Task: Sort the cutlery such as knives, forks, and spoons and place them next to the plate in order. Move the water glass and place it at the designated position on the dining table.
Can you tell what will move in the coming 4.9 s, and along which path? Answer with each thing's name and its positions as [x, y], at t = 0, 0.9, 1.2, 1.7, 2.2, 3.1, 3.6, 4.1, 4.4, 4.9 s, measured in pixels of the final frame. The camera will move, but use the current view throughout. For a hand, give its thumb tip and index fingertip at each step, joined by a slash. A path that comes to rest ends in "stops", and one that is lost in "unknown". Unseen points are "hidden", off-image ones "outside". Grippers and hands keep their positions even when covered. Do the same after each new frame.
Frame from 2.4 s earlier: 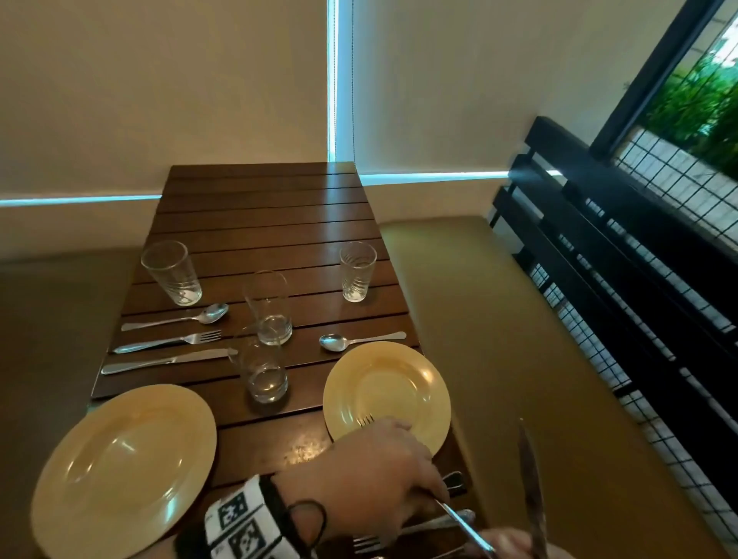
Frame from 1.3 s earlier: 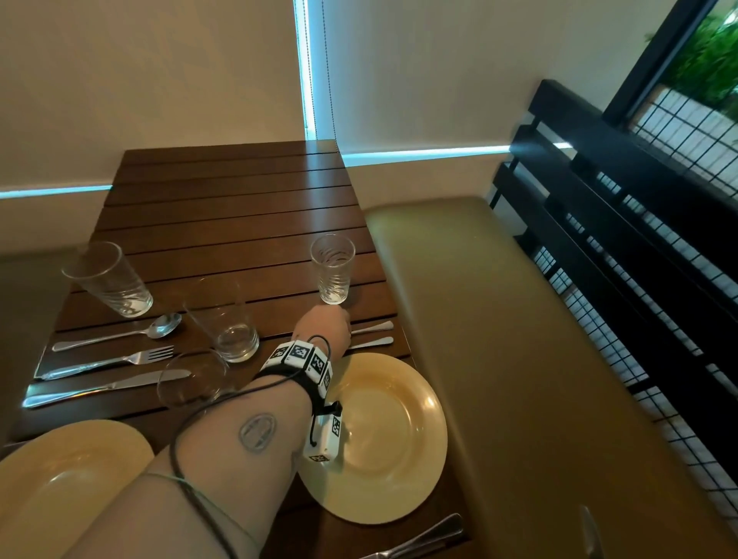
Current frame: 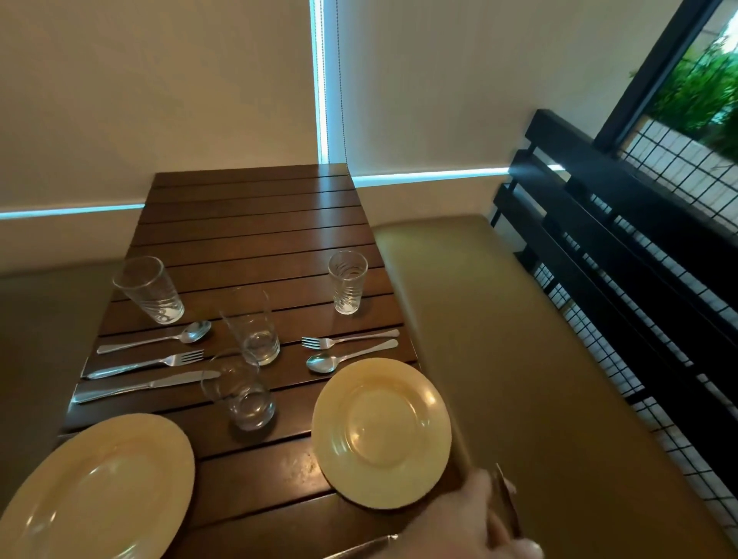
smooth clear glass: [240, 394] [240, 394] [240, 394] [240, 394] [240, 394] [240, 394] [240, 394] [240, 394] [230, 380] [194, 462]
smooth clear glass: [251, 327] [251, 327] [251, 327] [251, 327] [251, 327] [251, 327] [251, 327] [251, 327] [251, 327] [271, 355]

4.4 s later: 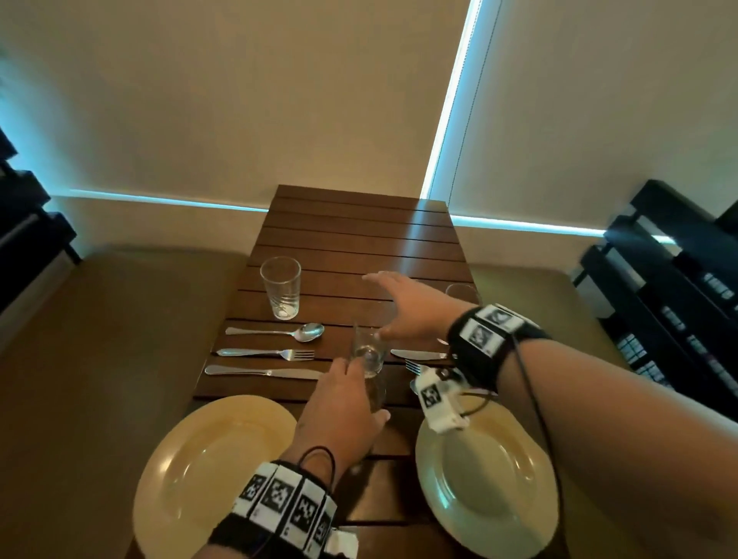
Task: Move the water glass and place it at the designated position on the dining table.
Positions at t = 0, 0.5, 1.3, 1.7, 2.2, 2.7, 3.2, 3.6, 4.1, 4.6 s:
smooth clear glass: [369, 386] [349, 446] outside outside outside outside hidden hidden hidden outside
smooth clear glass: [370, 339] [405, 369] outside outside outside outside hidden hidden hidden outside
ribbed clear glass: [283, 288] [283, 288] [283, 288] [283, 288] [283, 288] [283, 288] [283, 288] [283, 288] [286, 290] [304, 294]
ribbed clear glass: [459, 302] [459, 302] [459, 302] [459, 302] [459, 302] [459, 302] [459, 302] [459, 302] [455, 314] [466, 321]
left hand: [389, 410]/[366, 359] [365, 482]/[341, 407] outside outside outside outside [269, 451]/[240, 371] [304, 288]/[287, 238] [294, 284]/[284, 247] [303, 330]/[295, 270]
right hand: [376, 336]/[366, 277] [413, 398]/[416, 336] outside outside outside outside [525, 460]/[538, 397] [451, 307]/[474, 269] [455, 316]/[455, 285] [462, 343]/[476, 296]

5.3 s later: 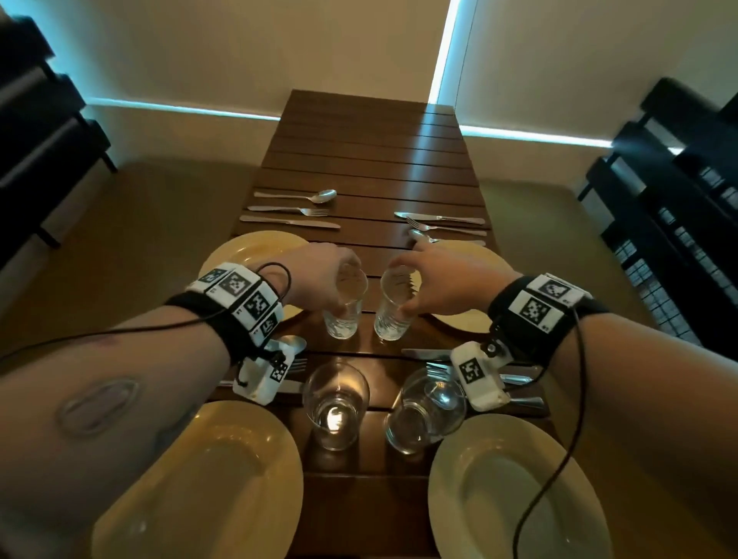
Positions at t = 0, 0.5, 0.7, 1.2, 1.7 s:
left hand: [347, 314]/[357, 261] [351, 301]/[348, 254] [350, 297]/[348, 252] [353, 288]/[348, 244] [352, 288]/[349, 243]
right hand: [396, 314]/[390, 261] [403, 309]/[398, 260] [404, 305]/[402, 258] [399, 296]/[403, 250] [399, 294]/[405, 247]

